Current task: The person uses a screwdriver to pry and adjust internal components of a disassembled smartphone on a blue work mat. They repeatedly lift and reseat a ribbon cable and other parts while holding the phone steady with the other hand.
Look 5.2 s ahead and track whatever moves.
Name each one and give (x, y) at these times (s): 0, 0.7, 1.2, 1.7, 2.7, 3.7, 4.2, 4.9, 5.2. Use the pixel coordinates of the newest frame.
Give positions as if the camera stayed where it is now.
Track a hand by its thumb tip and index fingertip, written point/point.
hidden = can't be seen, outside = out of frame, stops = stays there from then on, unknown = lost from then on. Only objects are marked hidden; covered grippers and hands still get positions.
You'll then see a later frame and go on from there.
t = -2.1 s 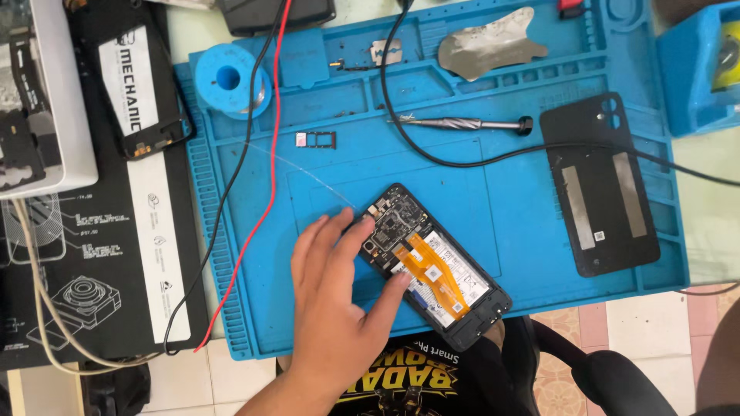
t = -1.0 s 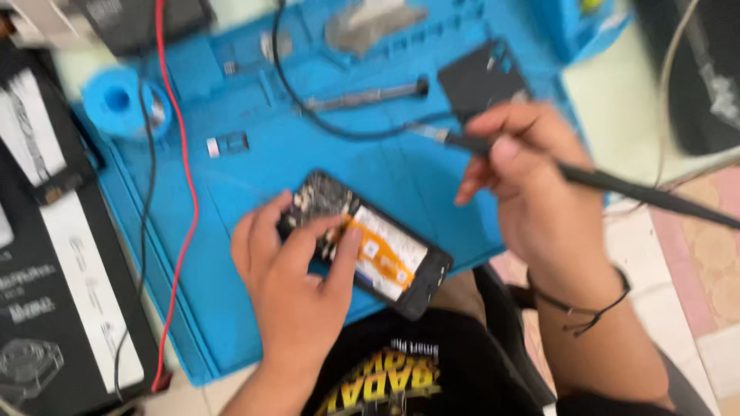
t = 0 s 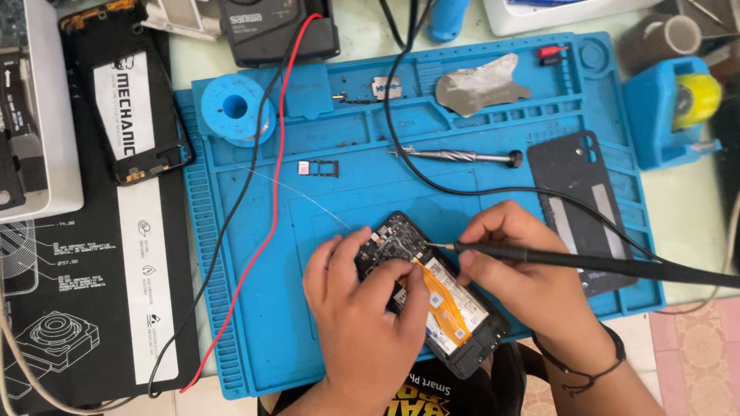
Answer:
opened smartphone with orange ribbon cable: (437, 296) (440, 300) (437, 299) (436, 297) (413, 285) (413, 285) (413, 285) (409, 276) (408, 275)
black soldering iron: (561, 259) (543, 255) (539, 253) (537, 253) outside outside outside stops
left hand: (415, 275)/(404, 267) (415, 282)/(405, 273) (414, 281)/(404, 273) (411, 281)/(402, 271) (281, 247)/(259, 246) (295, 253)/(274, 256) (298, 254)/(280, 256) (310, 255)/(287, 259) (311, 256)/(290, 258)
right hand: (467, 259)/(472, 242) (473, 276)/(477, 259) (474, 277)/(477, 260) (474, 274)/(479, 258) outside outside outside (416, 334)/(426, 230) (425, 323)/(412, 218)

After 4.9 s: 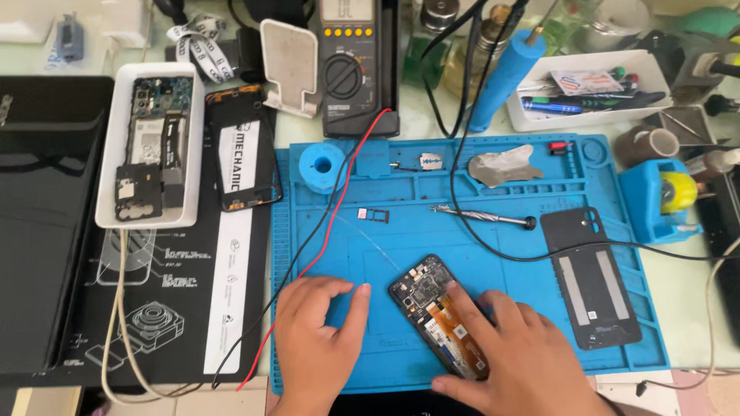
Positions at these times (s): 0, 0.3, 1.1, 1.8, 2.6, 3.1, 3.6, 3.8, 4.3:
opened smartphone with orange ribbon cable: (442, 320) (443, 317) (438, 326) (438, 326) (441, 321) (501, 290) (488, 317) (442, 346) (525, 334)
black phone midframe: (243, 148) (243, 148) (243, 148) (253, 200) (299, 327) (300, 332) (328, 334) (308, 331) (362, 200)
left hand: (363, 289)/(345, 290) (363, 290)/(347, 290) (372, 284)/(356, 286) (368, 289)/(355, 281) (336, 387)/(312, 278) (327, 393)/(313, 289) (346, 403)/(338, 295) (330, 397)/(323, 287) (384, 242)/(375, 189)
right hand: (444, 377)/(458, 281) (454, 365)/(449, 268) (373, 256)/(376, 243) (339, 259)/(330, 245) (456, 366)/(458, 284) (505, 349)/(531, 268) (498, 364)/(514, 286) (462, 394)/(464, 307) (531, 394)/(545, 307)

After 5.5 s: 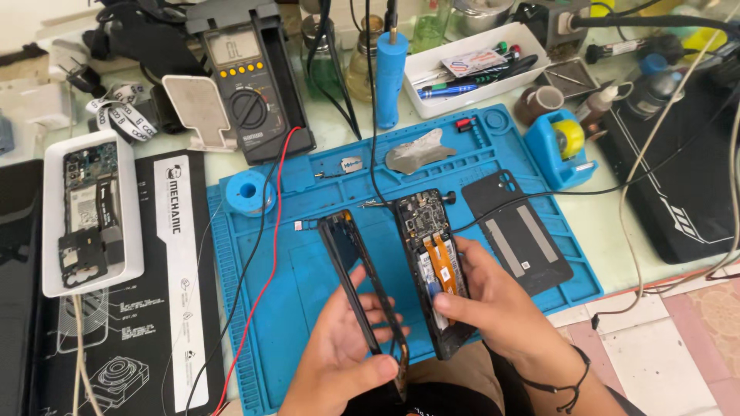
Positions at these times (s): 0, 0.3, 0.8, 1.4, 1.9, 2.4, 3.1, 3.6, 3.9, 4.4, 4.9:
opened smartphone with orange ribbon cable: (436, 273) (429, 276) (410, 290) (411, 291) (395, 277) (383, 295) (371, 303) (345, 309) (346, 308) (322, 291) (290, 295)
black phone midframe: (364, 298) (372, 300) (384, 294) (398, 294) (390, 278) (351, 296) (356, 273) hidden hidden hidden (285, 293)
left hand: (389, 364)/(363, 268) (392, 378)/(370, 271) (407, 371)/(364, 259) (426, 370)/(387, 265) (408, 338)/(381, 255) (381, 327)/(383, 276) (369, 298)/(363, 255) (331, 302)/(325, 258) (325, 290)/(327, 251) (287, 271)/(293, 237) (327, 291)/(324, 256)
right hand: (443, 296)/(433, 243) (440, 284)/(433, 246) (441, 296)/(433, 259) (433, 325)/(422, 275) (429, 313)/(405, 270) (418, 255)/(412, 233) (377, 277)/(377, 249) (366, 314)/(406, 313) (361, 314)/(403, 315) (361, 339)/(405, 336) (354, 379)/(389, 354)

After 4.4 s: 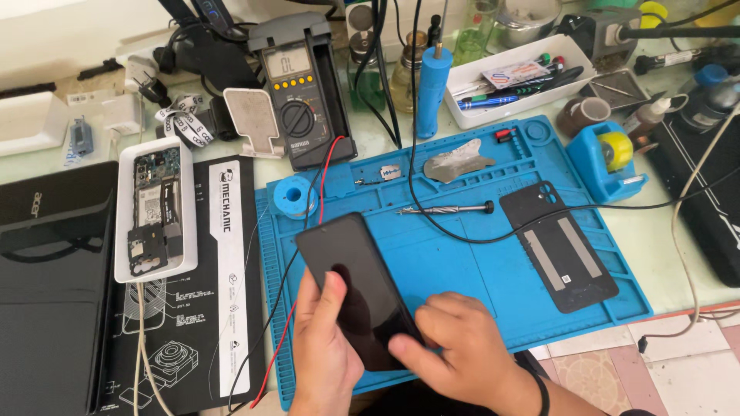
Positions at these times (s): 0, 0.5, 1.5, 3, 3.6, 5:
opened smartphone with orange ribbon cable: (360, 294) (329, 295) (376, 306) (380, 306) (420, 315) (415, 312)
black phone midframe: hidden (324, 293) (373, 301) (376, 304) (415, 316) (413, 313)
silver precision screwdriver: (447, 209) (447, 209) (447, 209) (447, 209) (447, 209) (510, 261)
left hand: (328, 272)/(333, 240) (365, 293)/(361, 259) (380, 293)/(365, 264) (332, 319)/(340, 283) (390, 360)/(342, 279) (384, 326)/(358, 285)
right hand: (396, 343)/(440, 343) (388, 381)/(423, 359) (422, 368)/(448, 377) (454, 320)/(436, 315) (460, 273)/(457, 262) (534, 266)/(526, 248)

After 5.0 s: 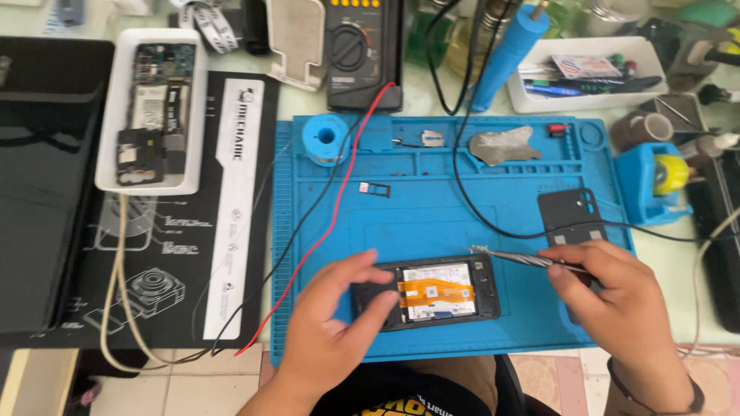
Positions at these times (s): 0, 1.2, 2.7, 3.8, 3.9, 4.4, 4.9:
opened smartphone with orange ribbon cable: (425, 292) (429, 291) (429, 291) (425, 294) (423, 294) (407, 297) (400, 299)
black phone midframe: (423, 292) (429, 291) (429, 291) (420, 295) (419, 294) (397, 302) (389, 302)
silver precision screwdriver: (536, 261) (531, 266) (490, 325) (427, 289) (418, 291) hidden hidden
left hand: (391, 299)/(373, 252) (418, 281)/(400, 228) (420, 347)/(390, 256) (410, 341)/(373, 251) (410, 340)/(373, 251) (409, 339)/(368, 255) (404, 345)/(355, 251)
right hand: (550, 271)/(545, 250) (542, 276)/(540, 259) (505, 336)/(499, 320) (459, 313)/(446, 291) (458, 321)/(440, 298) (450, 316)/(437, 296) (443, 316)/(435, 298)

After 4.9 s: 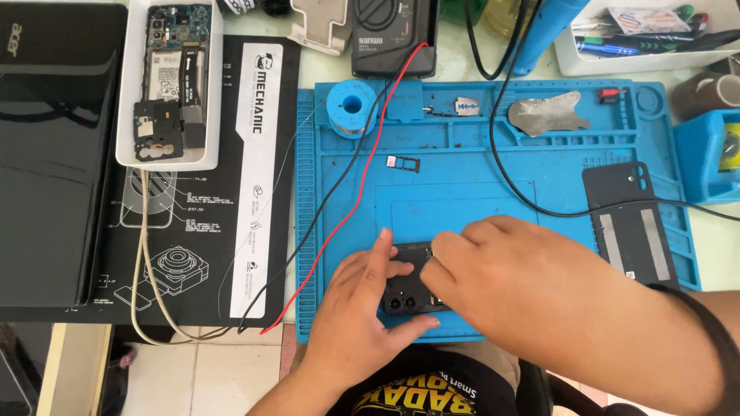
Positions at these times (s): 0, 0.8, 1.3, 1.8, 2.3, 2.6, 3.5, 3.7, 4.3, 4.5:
opened smartphone with orange ribbon cable: (428, 278) (447, 275) (457, 272) (457, 272) (457, 272) (457, 272) (444, 285) (444, 287) (428, 295) (420, 295)
black phone midframe: (416, 282) (440, 276) (457, 272) (457, 272) (457, 272) (457, 272) (418, 283) (419, 284) (413, 290) (408, 291)
silver precision screwdriver: hidden (450, 263) (522, 272) (515, 286) (507, 289) (499, 275) hidden hidden hidden hidden
left hand: (432, 325)/(382, 228) (427, 314)/(396, 239) (447, 298)/(437, 284) (432, 306)/(434, 296) (435, 318)/(435, 306) (428, 318)/(388, 243) (417, 316)/(365, 229) (417, 317)/(364, 230) stops
right hand: (475, 298)/(467, 279) (478, 285)/(486, 267) (545, 288)/(560, 257) (530, 295)/(541, 272) (519, 288)/(525, 279) (514, 284)/(527, 259) (431, 269)/(419, 248) (425, 268)/(411, 243) (423, 269)/(432, 245) (412, 269)/(420, 247)

